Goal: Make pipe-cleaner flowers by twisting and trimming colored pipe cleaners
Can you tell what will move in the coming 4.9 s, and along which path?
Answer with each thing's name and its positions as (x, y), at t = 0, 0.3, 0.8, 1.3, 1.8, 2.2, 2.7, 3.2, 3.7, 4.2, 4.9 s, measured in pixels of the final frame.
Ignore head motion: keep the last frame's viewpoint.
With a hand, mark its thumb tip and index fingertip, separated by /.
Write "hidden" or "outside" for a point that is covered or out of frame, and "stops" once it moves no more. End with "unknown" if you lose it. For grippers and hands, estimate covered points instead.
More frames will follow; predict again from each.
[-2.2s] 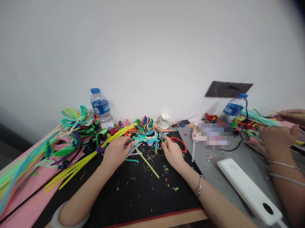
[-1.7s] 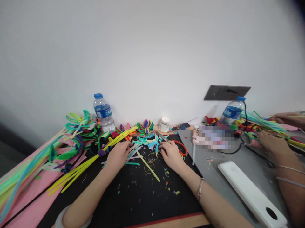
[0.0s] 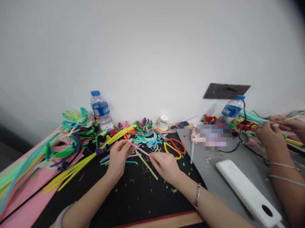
pale pink pipe cleaner: (144, 152) (151, 150) (162, 155) (163, 156) (162, 157) (165, 154) (165, 153) (165, 154) (163, 164) (159, 159) (161, 154)
left hand: (132, 141)/(132, 143) (135, 143)/(134, 145) (147, 152)/(146, 155) (146, 156)/(143, 161) (152, 168)/(149, 174) (144, 155)/(145, 154) (145, 156)/(147, 159) (147, 155)/(147, 157) (147, 151)/(147, 155) (155, 174)/(151, 182) (146, 151)/(145, 149)
right hand: (151, 158)/(149, 160) (155, 152)/(155, 152) (151, 156)/(152, 157) (153, 154)/(157, 163) (152, 156)/(158, 165) (155, 150)/(156, 160) (154, 150)/(156, 160) (154, 151)/(156, 161) (152, 158)/(149, 161) (151, 159)/(160, 169) (153, 152)/(151, 160)

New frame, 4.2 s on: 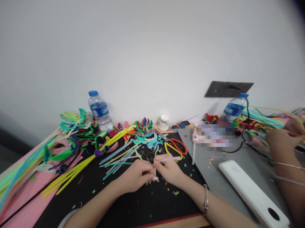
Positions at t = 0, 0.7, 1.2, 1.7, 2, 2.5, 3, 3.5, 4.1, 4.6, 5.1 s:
pale pink pipe cleaner: (160, 161) (162, 155) (161, 158) (160, 161) (164, 154) (162, 158) stops
left hand: (156, 176)/(152, 185) (146, 152)/(145, 150) (147, 152)/(147, 153) (153, 168)/(152, 174) (153, 164)/(152, 162) (149, 155)/(149, 158) (150, 158)/(148, 164) (155, 167)/(154, 172) (148, 154)/(148, 151) (149, 154)/(149, 159) (152, 162)/(150, 168)
right hand: (152, 160)/(162, 170) (154, 153)/(151, 161) (153, 154)/(152, 162) (153, 160)/(159, 170) (157, 153)/(159, 162) (154, 155)/(155, 165) (155, 154)/(158, 163) (153, 157)/(158, 166) (153, 155)/(153, 164) (154, 156)/(152, 165) (156, 155)/(161, 166)

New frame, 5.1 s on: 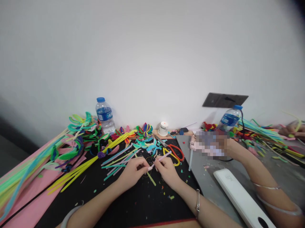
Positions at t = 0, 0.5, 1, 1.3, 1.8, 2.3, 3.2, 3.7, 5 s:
left hand: (150, 166)/(148, 172) (152, 174)/(148, 178) (149, 162)/(149, 164) (148, 162)/(147, 165) (146, 158)/(146, 161) (153, 175)/(149, 180) (144, 155)/(144, 153) (146, 157)/(145, 163) (150, 168)/(151, 166)
right hand: (154, 159)/(158, 170) (150, 165)/(153, 175) (153, 158)/(154, 168) (155, 156)/(156, 165) (155, 155)/(155, 167) (152, 162)/(160, 173) (153, 158)/(148, 166) (153, 158)/(151, 169) (154, 161)/(157, 173)

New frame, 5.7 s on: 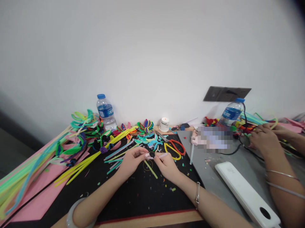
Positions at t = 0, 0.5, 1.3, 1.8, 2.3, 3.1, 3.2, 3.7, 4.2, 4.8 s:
pale pink pipe cleaner: (154, 157) (155, 157) (156, 158) (154, 156) (155, 158) (154, 160) (155, 159) (150, 155) (154, 165) (154, 159)
left hand: (149, 155)/(148, 154) (148, 159)/(148, 161) (152, 165)/(150, 160) (149, 154)/(149, 152) (150, 157)/(147, 162) (152, 164)/(149, 169) (151, 160)/(149, 164) (148, 151)/(148, 156) (154, 167)/(149, 174) (152, 161)/(150, 166)

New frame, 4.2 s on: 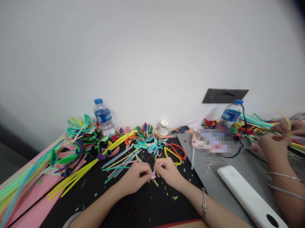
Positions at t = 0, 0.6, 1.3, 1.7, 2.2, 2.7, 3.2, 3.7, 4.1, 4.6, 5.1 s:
pale pink pipe cleaner: (154, 172) (154, 166) (149, 162) (145, 165) (150, 162) (153, 177) (151, 160) (147, 160) (155, 171) (153, 162) (152, 177)
left hand: (154, 174)/(149, 182) (152, 167)/(150, 172) (145, 156)/(143, 165) (145, 155)/(141, 164) (145, 159)/(142, 167) (154, 179)/(152, 185) (150, 162)/(149, 159) (145, 155)/(146, 160) (154, 172)/(153, 179) (151, 165)/(149, 172) (154, 176)/(152, 183)
right hand: (154, 166)/(160, 175) (156, 160)/(163, 169) (155, 162)/(161, 171) (152, 172)/(155, 181) (157, 162)/(162, 171) (156, 171)/(158, 179) (158, 154)/(159, 165) (152, 162)/(157, 173) (155, 162)/(161, 173) (159, 154)/(163, 161) (154, 170)/(160, 176)

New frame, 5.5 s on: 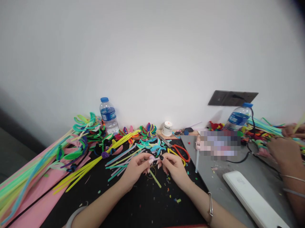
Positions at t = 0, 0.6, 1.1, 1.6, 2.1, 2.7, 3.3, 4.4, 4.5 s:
pale pink pipe cleaner: (154, 160) (156, 166) (159, 177) (153, 161) (156, 175) (153, 165) (157, 174) (153, 163) (152, 163)
left hand: (153, 159)/(154, 159) (155, 165)/(150, 173) (159, 179)/(155, 185) (153, 159)/(151, 166) (158, 177)/(152, 183) (153, 161)/(148, 169) (157, 174)/(152, 183) (153, 160)/(152, 165) (151, 159)/(150, 165)
right hand: (161, 156)/(160, 165) (162, 164)/(164, 174) (160, 171)/(165, 178) (158, 161)/(158, 171) (159, 170)/(166, 176) (160, 165)/(169, 171) (160, 168)/(169, 173) (157, 161)/(159, 172) (157, 162)/(160, 173)

